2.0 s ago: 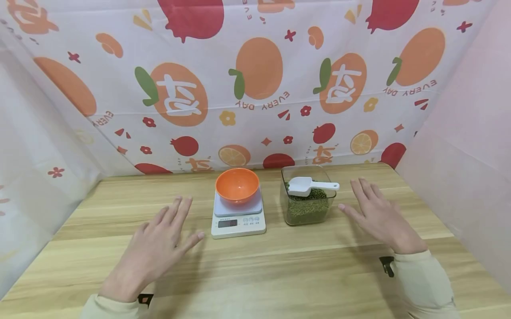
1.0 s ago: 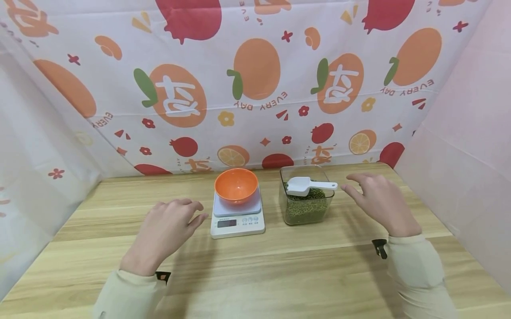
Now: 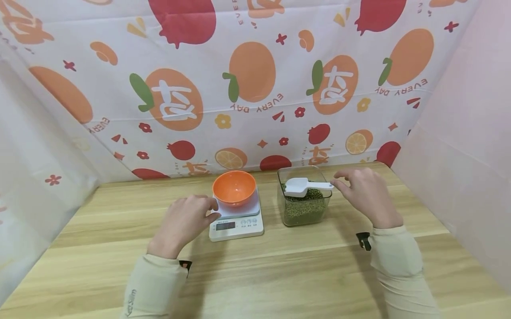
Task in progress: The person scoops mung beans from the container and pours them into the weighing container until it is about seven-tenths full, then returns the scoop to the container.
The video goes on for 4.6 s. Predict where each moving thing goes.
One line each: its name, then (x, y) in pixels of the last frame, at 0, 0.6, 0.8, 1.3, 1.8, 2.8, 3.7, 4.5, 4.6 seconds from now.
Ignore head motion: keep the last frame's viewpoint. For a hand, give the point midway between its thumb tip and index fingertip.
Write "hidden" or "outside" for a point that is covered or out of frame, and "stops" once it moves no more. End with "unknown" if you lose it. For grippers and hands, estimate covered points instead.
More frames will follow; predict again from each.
left hand: (204, 215) (203, 226) (205, 227) (205, 232) stops
right hand: (321, 181) (313, 178) (312, 179) (304, 179) (300, 183) (294, 187) (295, 186) (298, 185) (299, 185)

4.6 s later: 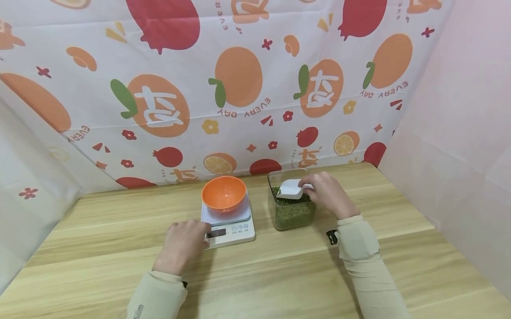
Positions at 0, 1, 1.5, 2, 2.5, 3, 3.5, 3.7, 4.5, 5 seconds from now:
white plastic scoop: (294, 189) (298, 185) (300, 186) (301, 190) (302, 193) (300, 195) (296, 196) (294, 196) (292, 199) (291, 200)

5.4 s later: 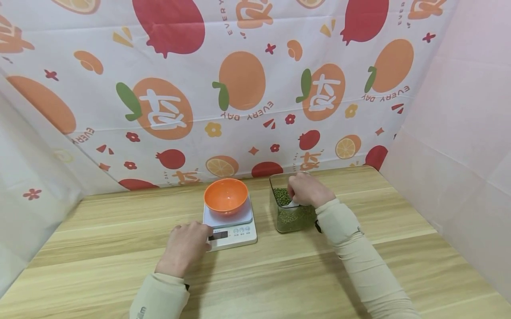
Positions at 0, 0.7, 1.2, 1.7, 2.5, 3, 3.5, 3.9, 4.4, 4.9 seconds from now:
white plastic scoop: (293, 203) (293, 205) (292, 204) (291, 203) (288, 201) (288, 200) (289, 197) (289, 197) (289, 194) (290, 191)

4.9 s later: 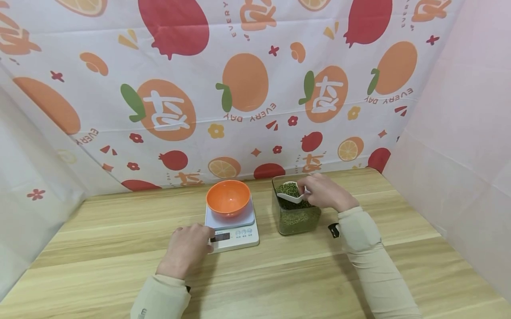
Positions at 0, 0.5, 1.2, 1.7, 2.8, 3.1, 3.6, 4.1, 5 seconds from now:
white plastic scoop: (293, 193) (294, 191) (295, 187) (292, 183) (268, 182) (263, 182) (251, 185) (247, 190) (245, 193)
right hand: (294, 197) (296, 195) (298, 192) (294, 188) (269, 189) (265, 189) (251, 192) (247, 194) (247, 192)

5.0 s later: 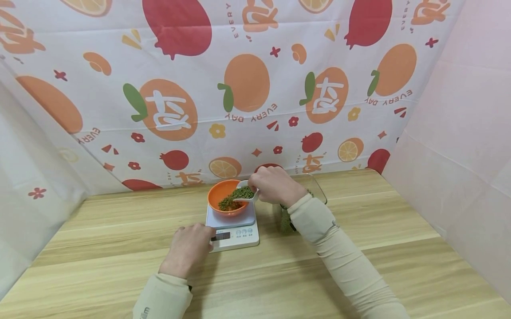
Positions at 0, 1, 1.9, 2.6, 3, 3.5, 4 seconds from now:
white plastic scoop: (246, 192) (247, 180) (244, 180) (251, 177) (259, 172) (274, 170) (290, 170)
right hand: (248, 191) (246, 176) (244, 176) (250, 180) (260, 176) (275, 175) (291, 169)

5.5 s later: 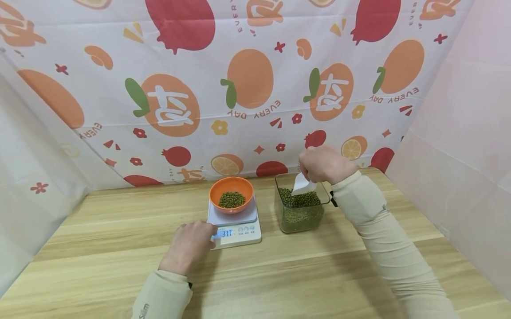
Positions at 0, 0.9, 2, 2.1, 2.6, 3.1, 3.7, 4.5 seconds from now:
white plastic scoop: (304, 183) (309, 190) (311, 199) (311, 199) (307, 201) (305, 203) (303, 206) (302, 207)
right hand: (301, 176) (304, 181) (301, 187) (300, 188) (297, 193) (292, 195) stops

